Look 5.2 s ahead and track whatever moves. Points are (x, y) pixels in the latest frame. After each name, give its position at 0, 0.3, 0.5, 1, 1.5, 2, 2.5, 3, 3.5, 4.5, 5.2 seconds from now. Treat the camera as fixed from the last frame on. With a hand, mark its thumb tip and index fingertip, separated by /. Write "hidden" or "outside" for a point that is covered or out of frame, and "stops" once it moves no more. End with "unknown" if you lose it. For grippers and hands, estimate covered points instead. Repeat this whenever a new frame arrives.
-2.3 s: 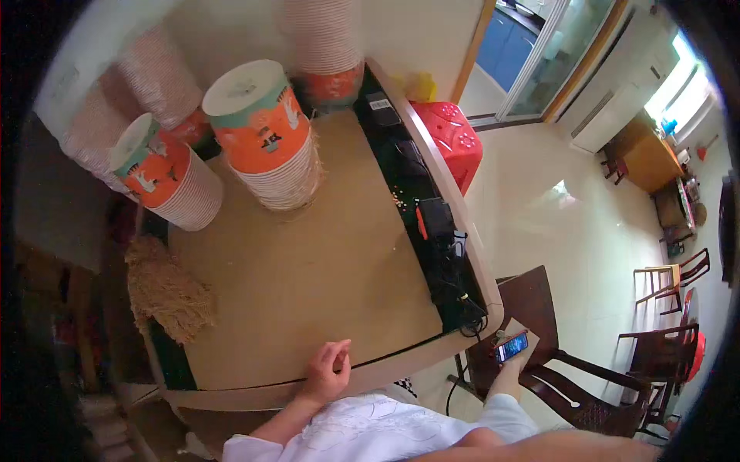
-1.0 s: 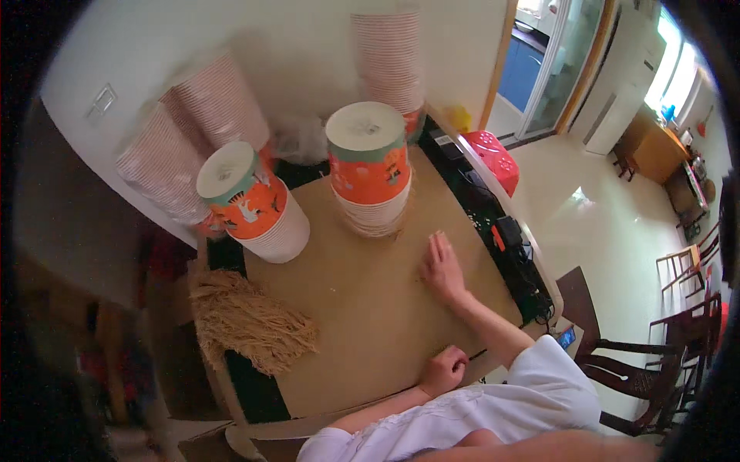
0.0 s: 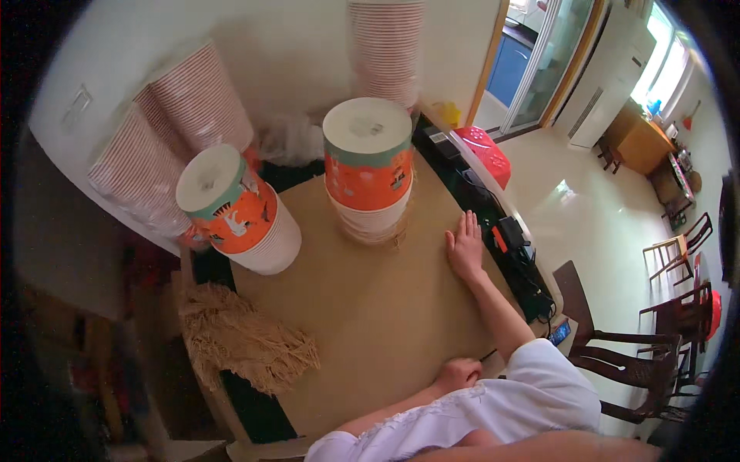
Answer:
orange and green paper bucket: (228, 200) (228, 200) (228, 200) (228, 200) (228, 200) (228, 200) (248, 186) (232, 185) (230, 191) (233, 231) (381, 317)
left hand: (475, 375)/(476, 373) (461, 369)/(462, 371) (412, 382)/(417, 382) (387, 390)/(393, 390) (388, 391)/(394, 391) (362, 379)/(367, 377) (226, 219)/(218, 215) (204, 222)/(201, 224) (207, 224)/(203, 227) (179, 264)/(181, 255) (272, 357)/(266, 356)
right hand: (446, 237)/(457, 218) (407, 321)/(398, 300) (423, 261)/(428, 237) (417, 328)/(413, 301) (436, 250)/(444, 228) (413, 291)/(408, 269) (300, 176)/(302, 173) (281, 185)/(283, 190) (279, 185)/(281, 191) (308, 179)/(296, 180) (445, 304)/(440, 307)

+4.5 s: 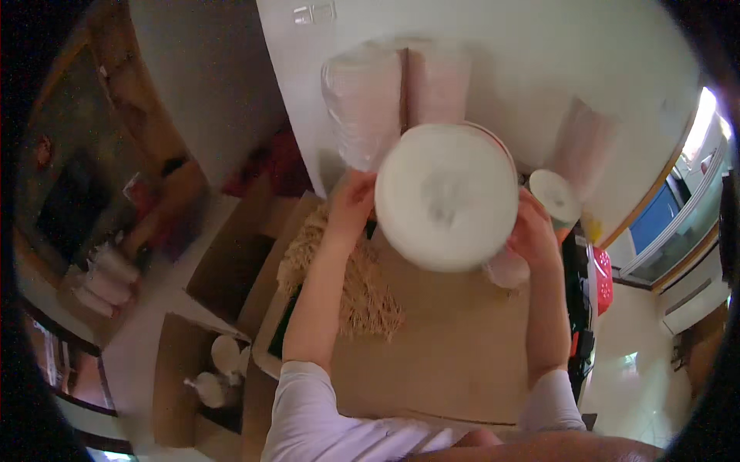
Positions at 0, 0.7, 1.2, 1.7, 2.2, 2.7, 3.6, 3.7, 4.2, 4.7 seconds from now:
orange and green paper bucket: (446, 198) (474, 333) (474, 333) (474, 333) (472, 338) (464, 361) (470, 364) stops
piece of tan twine: hidden hidden (409, 370) (565, 375) (543, 375) (481, 345) (474, 339) stops
left hand: (376, 187)/(379, 183) (361, 306)/(357, 302) (419, 410)/(419, 405) (371, 389)/(371, 387) (494, 307)/(510, 297) (447, 334)/(456, 325) (464, 331)/(476, 325) (463, 331)/(475, 324) (460, 333)/(471, 327) (459, 328)/(467, 325)
right hand: (513, 203)/(504, 199) (520, 355)/(516, 355) (430, 402)/(421, 400) (565, 380)/(558, 385) (543, 380)/(537, 386) (483, 351)/(481, 352) (476, 342)/(476, 335) stops

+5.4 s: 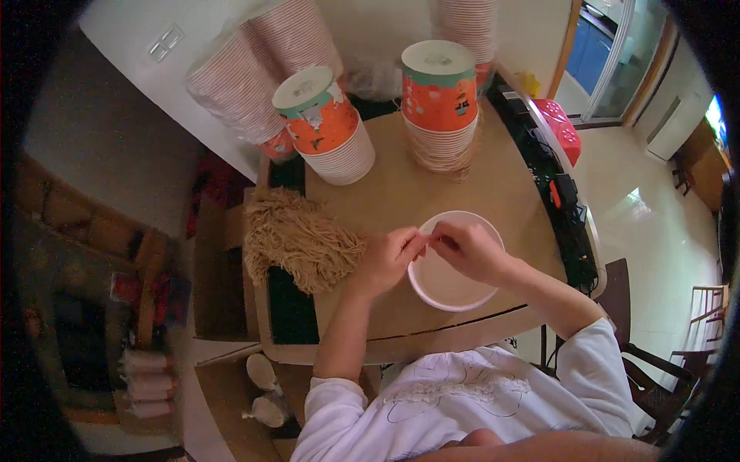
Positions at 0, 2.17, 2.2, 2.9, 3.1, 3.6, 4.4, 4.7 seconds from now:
orange and green paper bucket: (456, 262) (457, 263) (457, 263) (459, 264) (460, 263) (464, 267) (467, 273) (468, 273)
piece of tan twine: (425, 238) (424, 242) (424, 242) (423, 242) (423, 241) (362, 287) (419, 262) (417, 267)
left hand: (420, 241)/(422, 247) (419, 238)/(429, 226) (419, 238)/(429, 227) (418, 237)/(425, 230) (417, 236)/(421, 230) (419, 224)/(424, 224) (440, 226)/(441, 222) (439, 224)/(441, 224)
right hand: (438, 245)/(438, 245) (430, 237)/(426, 238) (430, 236)/(426, 238) (429, 237)/(425, 240) (430, 238)/(427, 241) (376, 265)/(356, 248) (439, 219)/(444, 219) (449, 209)/(444, 200)

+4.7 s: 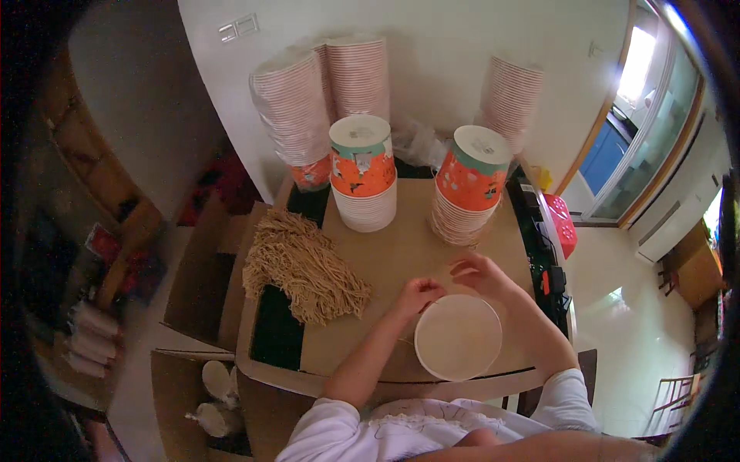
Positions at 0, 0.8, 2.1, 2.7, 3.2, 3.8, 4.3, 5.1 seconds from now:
piece of tan twine: (412, 323) (436, 288) (439, 294) (435, 299) (436, 299) (442, 296) stops
right hand: (456, 278)/(453, 269) (448, 281)/(451, 284) (445, 285)/(446, 286) (444, 290)/(446, 287) (443, 289)/(448, 287) (453, 296)/(446, 286) (443, 290)/(441, 291) (443, 287)/(444, 291)

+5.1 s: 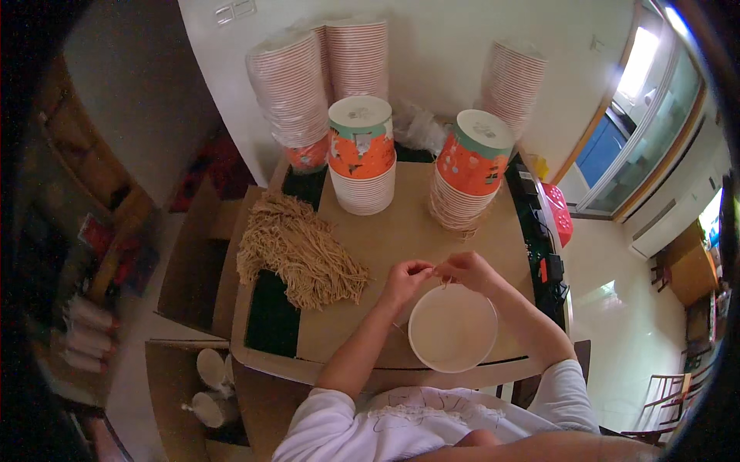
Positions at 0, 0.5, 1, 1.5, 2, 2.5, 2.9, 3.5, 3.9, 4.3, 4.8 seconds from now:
orange and green paper bucket: (453, 328) (453, 330) (452, 333) (449, 332) (446, 332) (445, 338) (440, 343) (435, 347) (433, 333) (430, 330) (420, 311)
piece of tan twine: (441, 278) (433, 274) (442, 286) (440, 282) (445, 282) (443, 283) (440, 288) (439, 284) (442, 276) (475, 316) (474, 318)
left hand: (432, 271)/(432, 267) (426, 268)/(426, 267) (420, 268)/(420, 266) (437, 279)/(438, 275) (435, 278)/(436, 273) (439, 276)/(438, 272) (433, 278)/(433, 276) (431, 274)/(429, 273) (423, 265)/(420, 263) (398, 302)/(394, 293) (416, 270)/(420, 267)
right hand: (442, 272)/(443, 276) (439, 281)/(443, 283) (441, 283)/(445, 285) (442, 282)/(444, 285) (447, 278)/(445, 276) (442, 283)/(441, 279) (447, 298)/(445, 293) (452, 300)/(450, 297) (467, 301)/(466, 297) (484, 316)/(484, 312) (514, 298)/(514, 293)

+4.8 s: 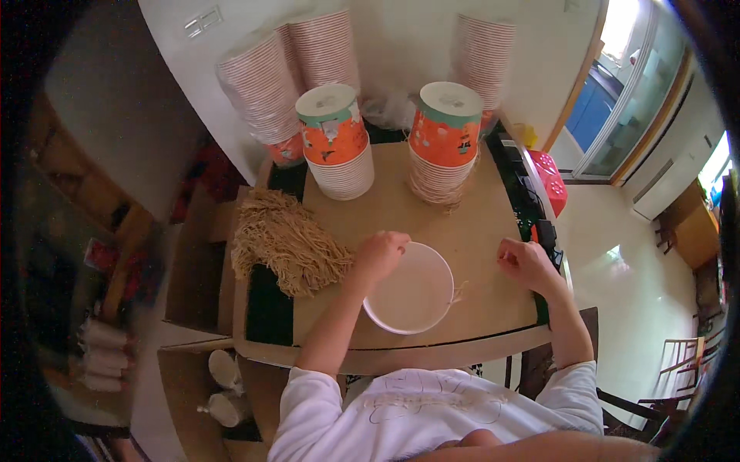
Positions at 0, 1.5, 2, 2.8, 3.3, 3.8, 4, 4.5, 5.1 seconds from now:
orange and green paper bucket: (408, 288) (417, 282) (414, 284) (420, 281) stops
piece of tan twine: (462, 290) (458, 312) (389, 214) (422, 304) (410, 298) (408, 296) (409, 298) (412, 310) (411, 312)
left hand: (400, 247)/(404, 244) (422, 243)/(428, 234) (402, 247)/(408, 240) (387, 254)/(384, 251) (391, 250)/(386, 250) (391, 247)/(386, 234) (394, 247)/(393, 241) stops
right hand: (503, 267)/(502, 261) (495, 289)/(495, 284) (406, 215)/(409, 205) (418, 291)/(416, 288) (417, 299)/(415, 297) (416, 299)/(416, 297) (414, 296)/(411, 291) (414, 304)/(408, 294) (411, 303)/(403, 294)

